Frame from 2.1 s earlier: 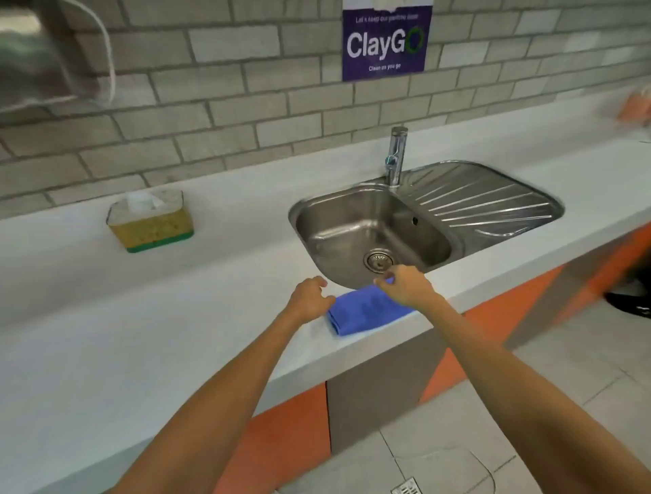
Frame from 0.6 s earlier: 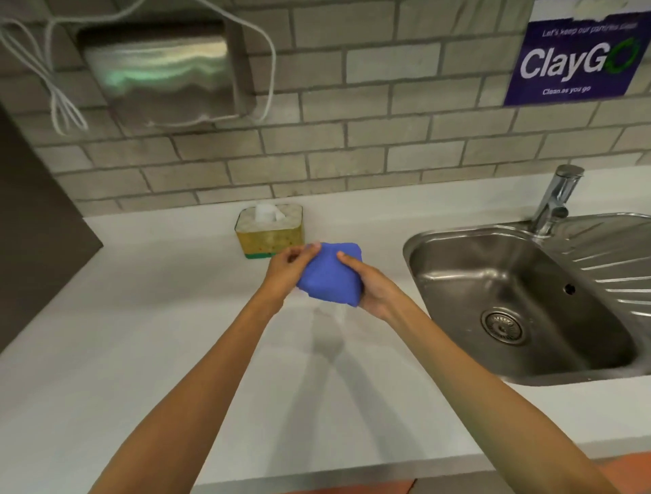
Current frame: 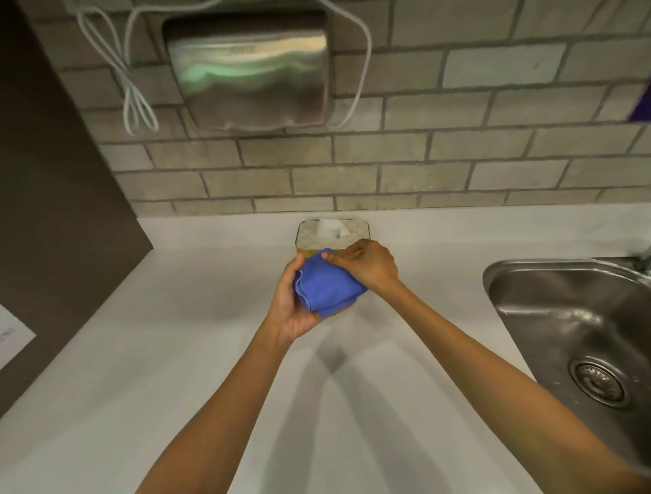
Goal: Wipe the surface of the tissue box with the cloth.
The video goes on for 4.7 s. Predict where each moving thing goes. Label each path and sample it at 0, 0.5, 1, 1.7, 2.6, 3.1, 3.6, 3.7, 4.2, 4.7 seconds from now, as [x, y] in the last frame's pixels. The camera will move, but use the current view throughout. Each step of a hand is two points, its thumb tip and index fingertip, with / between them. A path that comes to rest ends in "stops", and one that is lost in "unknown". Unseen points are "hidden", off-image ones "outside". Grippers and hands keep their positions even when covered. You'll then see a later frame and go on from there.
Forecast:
blue cloth: [328, 285] [274, 256] [291, 247] [280, 275] [286, 262] [302, 262] [310, 264] [314, 266] [319, 281] [329, 254]
yellow and green tissue box: [333, 240] [333, 240] [333, 245] [331, 288] [333, 280] stops
left hand: [310, 254]/[340, 258] [272, 244]/[273, 250] [312, 240]/[298, 244] [301, 262]/[290, 276] [309, 252]/[296, 266] [322, 267]/[308, 244] [323, 267]/[312, 250] [337, 269]/[327, 252] [341, 289]/[337, 261] [353, 258]/[338, 239]
right hand: [322, 250]/[343, 261] [371, 232]/[375, 238] [362, 238]/[361, 237] [364, 267]/[370, 269] [362, 250]/[355, 265] stops

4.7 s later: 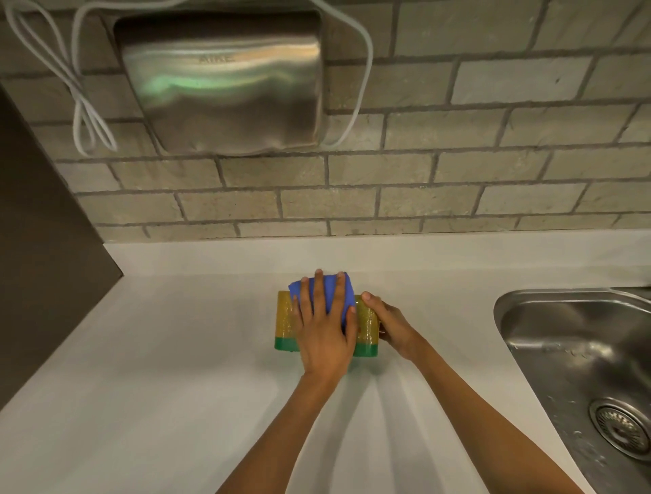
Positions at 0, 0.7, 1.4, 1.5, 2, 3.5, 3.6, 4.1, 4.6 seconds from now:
blue cloth: [323, 298] [309, 318] [323, 324] [334, 333] [319, 326] [273, 327] [271, 329] [280, 328] [281, 309]
yellow and green tissue box: [327, 323] [322, 323] [321, 319] [322, 319] [325, 315] [332, 324] [333, 324] [341, 335] [339, 335]
left hand: [352, 303]/[335, 277] [332, 320]/[314, 302] [350, 326]/[328, 301] [361, 339]/[341, 306] [323, 325]/[296, 306] [295, 318]/[279, 313] [288, 317]/[281, 316] [294, 305]/[289, 315] [294, 292]/[293, 308]
right hand: [359, 292]/[352, 305] [356, 296]/[351, 306] [352, 297]/[356, 306] [351, 298]/[358, 308] [344, 304]/[370, 297] [379, 328]/[394, 306] [378, 327]/[385, 305] [385, 315]/[384, 318] [383, 308]/[364, 315]

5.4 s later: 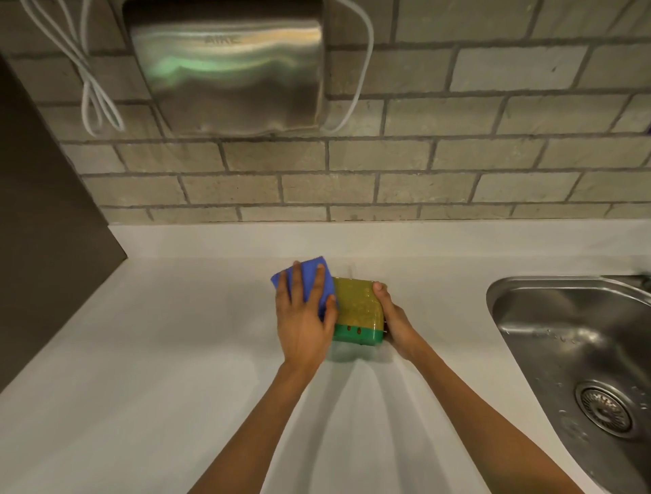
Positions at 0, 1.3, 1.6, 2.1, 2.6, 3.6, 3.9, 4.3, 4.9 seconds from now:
blue cloth: [305, 285] [325, 290] [317, 316] [328, 315] [300, 313] [324, 314] [351, 318] [313, 293] [294, 317]
yellow and green tissue box: [337, 310] [333, 305] [333, 307] [333, 306] [334, 306] [333, 305] [331, 303] [338, 295] [326, 295]
left hand: [330, 296]/[319, 269] [348, 301]/[336, 271] [334, 330]/[325, 298] [348, 327]/[340, 295] [311, 326]/[308, 294] [342, 325]/[333, 295] [371, 333]/[364, 296] [315, 298]/[294, 275] [298, 292]/[288, 297]
right hand: [373, 284]/[356, 298] [374, 280]/[358, 299] [377, 283]/[359, 301] [377, 281]/[355, 304] [377, 280]/[359, 305] [376, 285]/[358, 302] [375, 283]/[366, 303] [341, 286]/[379, 277] [327, 325]/[352, 298]

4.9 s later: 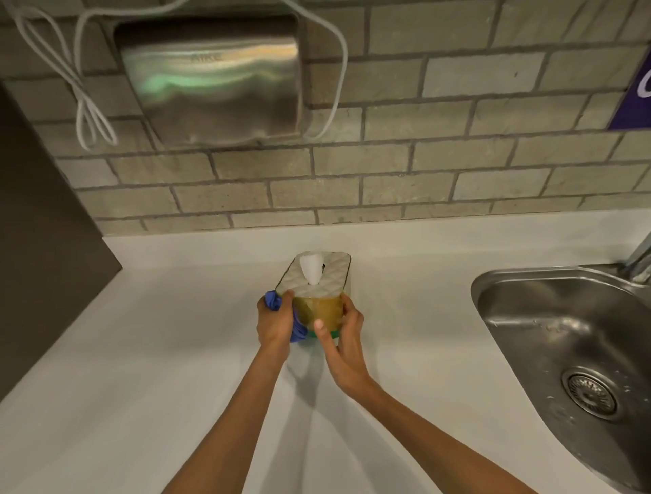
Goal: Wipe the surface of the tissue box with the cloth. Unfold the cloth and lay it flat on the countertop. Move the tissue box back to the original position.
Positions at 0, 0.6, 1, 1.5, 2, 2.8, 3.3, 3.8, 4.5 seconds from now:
blue cloth: [285, 315] [304, 351] [352, 379] [492, 433] outside outside outside hidden hidden
left hand: [288, 291]/[279, 297] [286, 323]/[310, 330] [325, 340]/[359, 354] [436, 408]/[441, 402] outside [568, 470]/[542, 470] [417, 352]/[409, 359] [294, 318]/[302, 322] [275, 277]/[280, 282]
right hand: [315, 319]/[340, 294] [301, 349]/[316, 318] [352, 366]/[358, 366] [531, 405]/[538, 415] outside outside [489, 348]/[487, 347] [379, 290]/[382, 294] [350, 260]/[356, 261]

